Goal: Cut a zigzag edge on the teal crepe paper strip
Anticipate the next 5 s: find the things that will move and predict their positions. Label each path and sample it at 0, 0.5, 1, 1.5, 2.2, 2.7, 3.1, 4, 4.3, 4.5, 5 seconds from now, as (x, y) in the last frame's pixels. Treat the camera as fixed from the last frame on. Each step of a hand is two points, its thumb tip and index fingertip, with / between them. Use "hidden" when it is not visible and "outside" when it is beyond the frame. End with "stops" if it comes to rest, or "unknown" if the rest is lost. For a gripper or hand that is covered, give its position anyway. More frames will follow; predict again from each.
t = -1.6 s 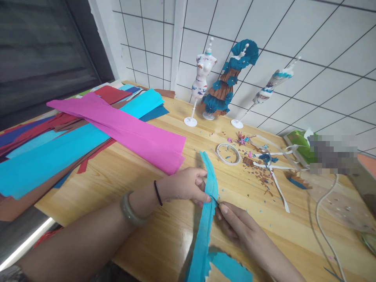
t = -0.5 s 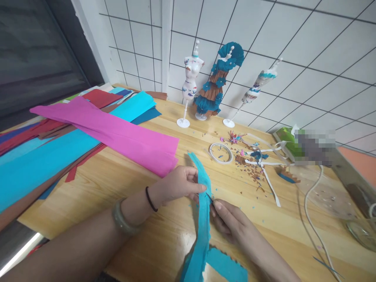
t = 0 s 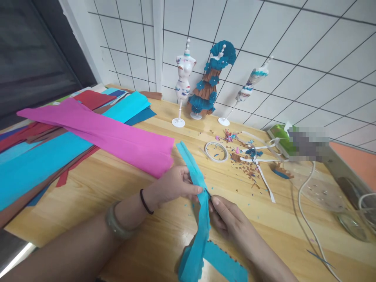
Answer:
teal crepe paper strip: (204, 228) (203, 227) (204, 229) (209, 227) (210, 230) (208, 234) (208, 235) (209, 235) (209, 234) stops
black and yellow thread snips: (210, 197) (213, 196) (217, 197) (225, 199) (218, 207) (214, 209) (213, 209) (212, 206) (212, 205) (213, 202) (214, 200)
left hand: (209, 192)/(204, 188) (209, 193)/(206, 190) (210, 197)/(203, 185) (209, 188)/(206, 186) (208, 194)/(206, 185) (207, 203)/(207, 188) (207, 204)/(208, 191) (209, 200)/(207, 193) (207, 200)/(210, 180) (208, 201)/(209, 180) (208, 202)/(209, 183)
right hand: (211, 196)/(215, 218) (214, 195)/(218, 217) (217, 191)/(219, 215) (210, 199)/(209, 202) (217, 193)/(213, 215) (213, 199)/(219, 226) (212, 201)/(220, 225) (212, 200)/(210, 222) (213, 198)/(202, 216) (214, 198)/(202, 215) (216, 196)/(205, 216)

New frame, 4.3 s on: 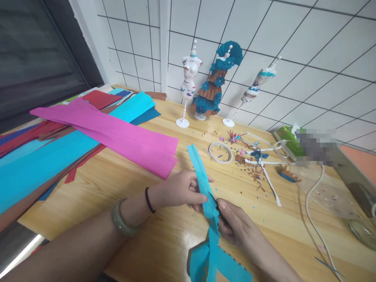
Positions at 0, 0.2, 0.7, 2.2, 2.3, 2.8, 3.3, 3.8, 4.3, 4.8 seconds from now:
teal crepe paper strip: (213, 235) (214, 235) (215, 234) (217, 232) (217, 232) (216, 237) (216, 242) stops
black and yellow thread snips: (217, 206) (217, 203) (219, 201) (226, 203) (225, 203) (218, 210) (214, 211) (210, 209) stops
left hand: (211, 201)/(214, 181) (212, 202)/(213, 181) (212, 203)/(213, 184) (210, 181)/(206, 186) (210, 182)/(207, 184) (207, 199)/(209, 176) (206, 210)/(210, 178) (206, 211)/(210, 180) (206, 212)/(211, 182) (208, 208)/(207, 195)
right hand: (217, 199)/(206, 217) (218, 198)/(206, 216) (220, 197)/(209, 216) (209, 205)/(214, 212) (210, 205)/(213, 211) (217, 201)/(222, 224) (214, 205)/(222, 230) (211, 208)/(212, 227) stops

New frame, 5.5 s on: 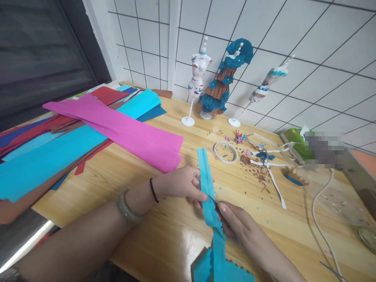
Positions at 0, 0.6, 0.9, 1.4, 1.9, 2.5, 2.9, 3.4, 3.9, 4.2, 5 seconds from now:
teal crepe paper strip: (219, 237) (221, 233) (225, 232) (227, 231) (226, 231) (214, 230) (213, 233) (212, 235) (211, 236) stops
black and yellow thread snips: (216, 204) (222, 197) (223, 193) (224, 191) (235, 197) (222, 197) (220, 204) (220, 203) (217, 203) (216, 205) (215, 207)
left hand: (212, 202)/(216, 188) (216, 197)/(215, 185) (219, 195)/(216, 191) (221, 194)/(220, 193) (220, 194)/(218, 192) (216, 189)/(216, 185) unknown
right hand: (217, 203)/(209, 220) (222, 198)/(209, 210) (225, 196)/(210, 205) (226, 192)/(216, 207) (236, 188)/(221, 200) (223, 196)/(217, 210) (222, 199)/(227, 221) (222, 199)/(222, 219) (219, 201)/(221, 222) (218, 203)/(217, 223) (218, 205)/(218, 227)

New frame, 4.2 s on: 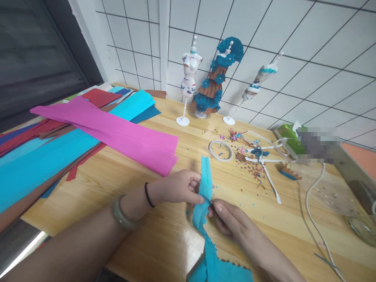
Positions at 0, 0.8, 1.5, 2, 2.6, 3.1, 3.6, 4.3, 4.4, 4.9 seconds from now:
teal crepe paper strip: (206, 237) (204, 237) (215, 231) (205, 230) (217, 230) (209, 228) (214, 229) (225, 227) (226, 227) (228, 227)
black and yellow thread snips: (211, 204) (211, 206) (216, 197) (213, 202) (217, 198) (214, 199) (216, 199) (220, 194) stops
left hand: (208, 206)/(214, 196) (207, 208)/(213, 199) (213, 201)/(212, 194) (212, 184)/(206, 190) (212, 190)/(210, 187) (211, 193)/(209, 189) (212, 193)/(211, 188) (216, 189)/(213, 186) stops
right hand: (214, 203)/(213, 222) (214, 205)/(214, 226) (218, 197)/(215, 216) (216, 201)/(217, 221) (219, 197)/(215, 215) (217, 200)/(221, 222) (217, 198)/(212, 215) (222, 193)/(214, 208) (223, 193)/(218, 209) (224, 191)/(211, 201)

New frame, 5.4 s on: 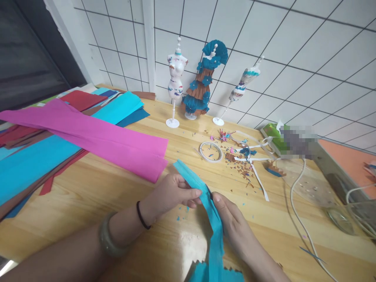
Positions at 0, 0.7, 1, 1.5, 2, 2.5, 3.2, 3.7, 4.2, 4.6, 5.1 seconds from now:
teal crepe paper strip: (217, 232) (219, 232) (219, 231) (210, 228) (203, 228) (207, 225) (202, 231) (205, 229) (216, 231) stops
black and yellow thread snips: (211, 195) (213, 192) (218, 195) (220, 198) (218, 197) (211, 204) (207, 202) (209, 201) (212, 196) (212, 192) (211, 191)
left hand: (204, 192)/(205, 193) (208, 195)/(207, 191) (205, 195)/(205, 194) (204, 192)/(202, 194) (206, 200)/(206, 193) (206, 195)/(206, 185) (207, 204)/(209, 191) (206, 200)/(204, 195) (207, 199)/(205, 194) (208, 196)/(207, 197) (209, 196)/(208, 199)
right hand: (213, 194)/(203, 208) (216, 192)/(208, 206) (220, 190)/(213, 204) (207, 198)/(206, 206) (207, 198)/(203, 205) (212, 198)/(216, 219) (209, 202)/(216, 224) (209, 200)/(203, 218) (212, 197)/(196, 205) (213, 194)/(199, 206) (215, 193)/(200, 207)

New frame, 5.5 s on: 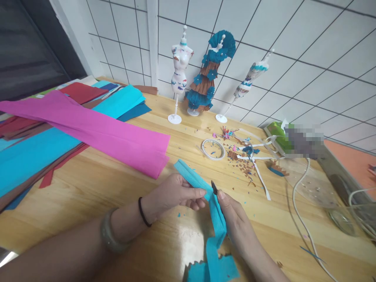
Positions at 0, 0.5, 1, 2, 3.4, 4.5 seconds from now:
teal crepe paper strip: (220, 228) (212, 227) (195, 226) (195, 208) (152, 210) (166, 214)
black and yellow thread snips: (214, 189) (220, 200) (219, 194) (236, 182) (212, 185) (202, 197)
left hand: (210, 193)/(209, 194) (206, 188)/(205, 187) (207, 196)/(208, 185) (195, 173)/(194, 167) (199, 179)/(194, 175) (201, 197)/(201, 187)
right hand: (217, 190)/(204, 205) (202, 203)/(207, 210) (210, 195)/(204, 195) (231, 183)/(232, 182) (217, 180)/(207, 191) (205, 194)/(200, 213)

